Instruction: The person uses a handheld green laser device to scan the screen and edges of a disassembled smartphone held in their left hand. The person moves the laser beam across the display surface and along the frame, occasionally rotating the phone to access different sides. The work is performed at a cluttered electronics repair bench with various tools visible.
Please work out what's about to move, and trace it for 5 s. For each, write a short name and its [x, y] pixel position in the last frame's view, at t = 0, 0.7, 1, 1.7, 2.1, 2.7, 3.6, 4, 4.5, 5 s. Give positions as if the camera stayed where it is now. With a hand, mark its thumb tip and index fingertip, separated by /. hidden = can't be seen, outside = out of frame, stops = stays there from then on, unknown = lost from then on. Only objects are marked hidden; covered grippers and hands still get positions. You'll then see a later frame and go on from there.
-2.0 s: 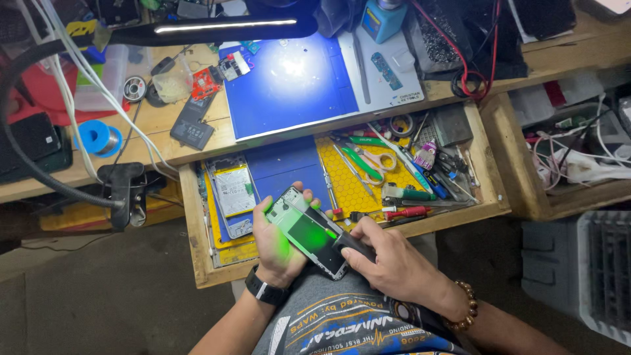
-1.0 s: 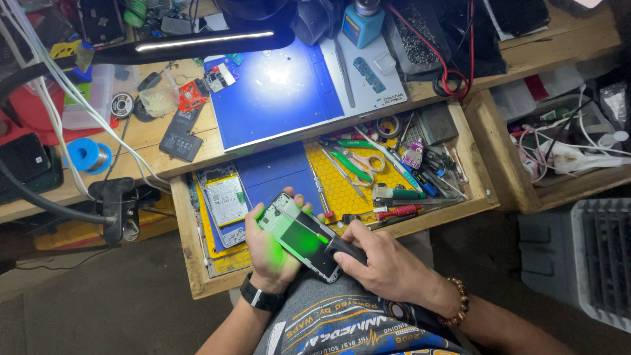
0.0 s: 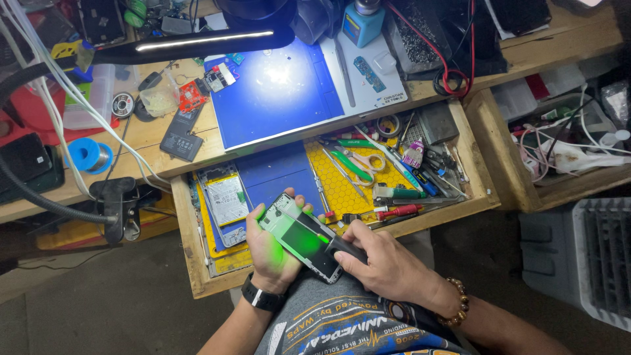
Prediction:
silver and black smartphone frame: [302, 239] [302, 238] [301, 237] [299, 234] [299, 237] [301, 234] [302, 212] [303, 207] [295, 198] [281, 191]
black green-light tool with thin metal rod: [346, 250] [346, 248] [348, 246] [345, 246] [346, 247] [344, 247] [337, 252] [334, 252] [330, 258] [337, 265]
left hand: [262, 202]/[291, 192] [261, 204]/[291, 193] [260, 202]/[290, 191] [260, 199]/[290, 189] [260, 202]/[289, 189] [260, 200]/[292, 181] [257, 201]/[271, 175] [254, 202]/[273, 181] [232, 195]/[267, 180] [234, 194]/[249, 184]
right hand: [339, 255]/[347, 245] [339, 253]/[348, 242] [341, 251]/[348, 241] [339, 251]/[347, 239] [339, 252]/[349, 243] [337, 252]/[343, 241] [333, 255]/[339, 250] [330, 255]/[337, 255] [326, 264]/[331, 257] [333, 272]/[335, 265]

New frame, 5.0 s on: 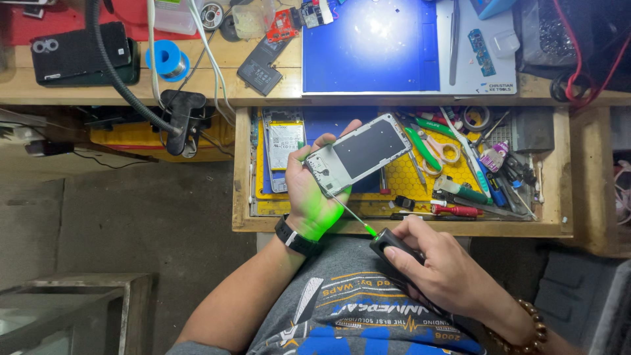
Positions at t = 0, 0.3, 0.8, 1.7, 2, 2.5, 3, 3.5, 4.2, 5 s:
silver and black smartphone frame: [357, 155] [352, 149] [350, 146] [358, 151] [361, 154] [362, 158] [365, 170] [359, 198] [354, 215] [356, 216]
black green-light tool with thin metal rod: [392, 247] [395, 253] [395, 256] [386, 253] [382, 248] [383, 238] [403, 230] [435, 234] [438, 234] [419, 250]
left hand: [309, 144]/[329, 137] [306, 142]/[319, 141] [304, 140]/[318, 143] [312, 147]/[333, 149] [315, 147]/[334, 149] [315, 151]/[351, 125] [317, 150]/[360, 136] [334, 180]/[356, 167] [341, 182]/[347, 173] [345, 184]/[350, 174]
right hand: [389, 252]/[390, 246] [390, 258]/[394, 248] [392, 263]/[396, 250] [383, 259]/[388, 247] [377, 252]/[380, 244] [378, 240]/[382, 238] [398, 230]/[402, 230] [428, 240]/[435, 228] [431, 241]/[438, 229] [414, 255]/[421, 249]

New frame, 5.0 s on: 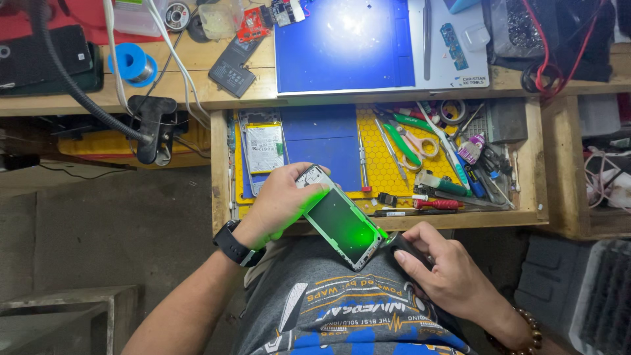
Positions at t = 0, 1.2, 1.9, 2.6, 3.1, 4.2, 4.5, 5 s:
black green-light tool with thin metal rod: [402, 248] [399, 248] [397, 246] [407, 244] [395, 245] [421, 265] [413, 260] [425, 268]
right hand: [398, 254]/[404, 248] [395, 256]/[402, 241] [391, 252]/[396, 239] [402, 250]/[406, 238] [389, 251]/[398, 239] [415, 273]/[418, 260] [408, 267]/[412, 252] [419, 273]/[420, 262]

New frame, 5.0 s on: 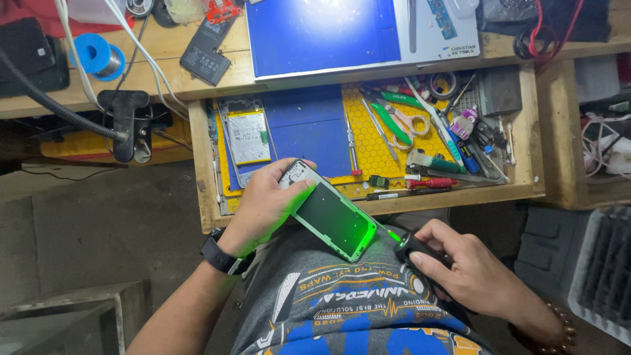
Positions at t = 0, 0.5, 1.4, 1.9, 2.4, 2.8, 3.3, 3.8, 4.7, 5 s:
silver and black smartphone frame: [327, 211] [328, 211] [326, 212] [324, 214] [327, 214] [325, 214] [328, 208] [308, 211] [295, 226] [295, 227]
black green-light tool with thin metal rod: [416, 250] [415, 249] [385, 227] [373, 223] [373, 223] [374, 222] [378, 215] [384, 209] [389, 223] [390, 225]
left hand: [312, 183]/[314, 170] [311, 183]/[315, 170] [310, 183]/[314, 171] [312, 182]/[316, 169] [312, 186]/[316, 171] [310, 188]/[307, 160] [315, 179]/[314, 151] [310, 180]/[308, 158] [305, 194]/[315, 177] [305, 194]/[315, 177]
right hand: [409, 256]/[411, 245] [408, 256]/[413, 245] [379, 233]/[381, 222] [369, 230]/[369, 219] [368, 230]/[372, 221] [366, 228]/[372, 219] [369, 221]/[376, 213] [376, 214]/[384, 208] [383, 229]/[389, 218] [383, 229]/[391, 221]

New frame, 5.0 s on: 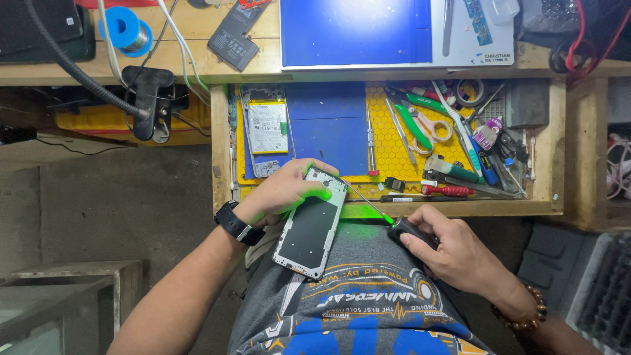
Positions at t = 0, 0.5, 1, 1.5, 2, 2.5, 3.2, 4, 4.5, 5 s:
silver and black smartphone frame: [311, 224] [311, 224] [310, 225] [309, 226] [314, 226] [346, 176] [358, 168] [376, 182] stops
black green-light tool with thin metal rod: [408, 234] [406, 234] [405, 233] [401, 230] [401, 227] [435, 224] [439, 216] [449, 296] [439, 298] [456, 300]
left hand: [326, 193]/[336, 177] [327, 193]/[337, 178] [329, 193]/[339, 180] [329, 193]/[340, 177] [335, 196]/[347, 179] [359, 145]/[351, 121] [369, 143]/[349, 117] [339, 278]/[357, 251] [322, 282]/[330, 265] [247, 214]/[251, 211]
right hand: [401, 237]/[409, 230] [402, 239]/[409, 231] [400, 239]/[404, 227] [396, 237]/[401, 223] [395, 231]/[403, 215] [440, 217]/[436, 213] [447, 205]/[436, 207] [448, 320]/[438, 280] [442, 324]/[430, 287] [459, 327]/[443, 289]

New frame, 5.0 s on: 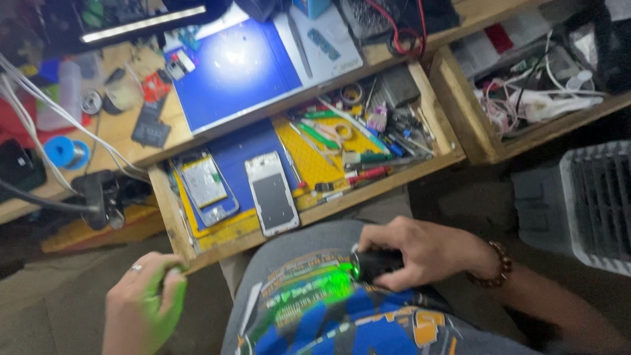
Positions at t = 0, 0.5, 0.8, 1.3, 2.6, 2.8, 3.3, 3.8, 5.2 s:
black green-light tool with thin metal rod: [375, 264] [361, 254] [350, 260] [355, 277] [349, 279] [340, 282] [343, 287] [341, 286] [362, 286]
left hand: [178, 264]/[181, 260] [192, 302]/[177, 315] [245, 302]/[246, 278] [246, 330]/[259, 301] [233, 316]/[220, 301] [253, 316]/[252, 306] [248, 327]/[240, 326] [254, 322]/[247, 321] [261, 322]/[265, 300]
right hand: [381, 286]/[364, 259] [363, 274]/[354, 245] [353, 281]/[343, 252] [364, 300]/[347, 271] [356, 298]/[346, 270] [349, 300]/[333, 269] [354, 306]/[338, 276] [354, 302]/[337, 274] [370, 308]/[352, 282]

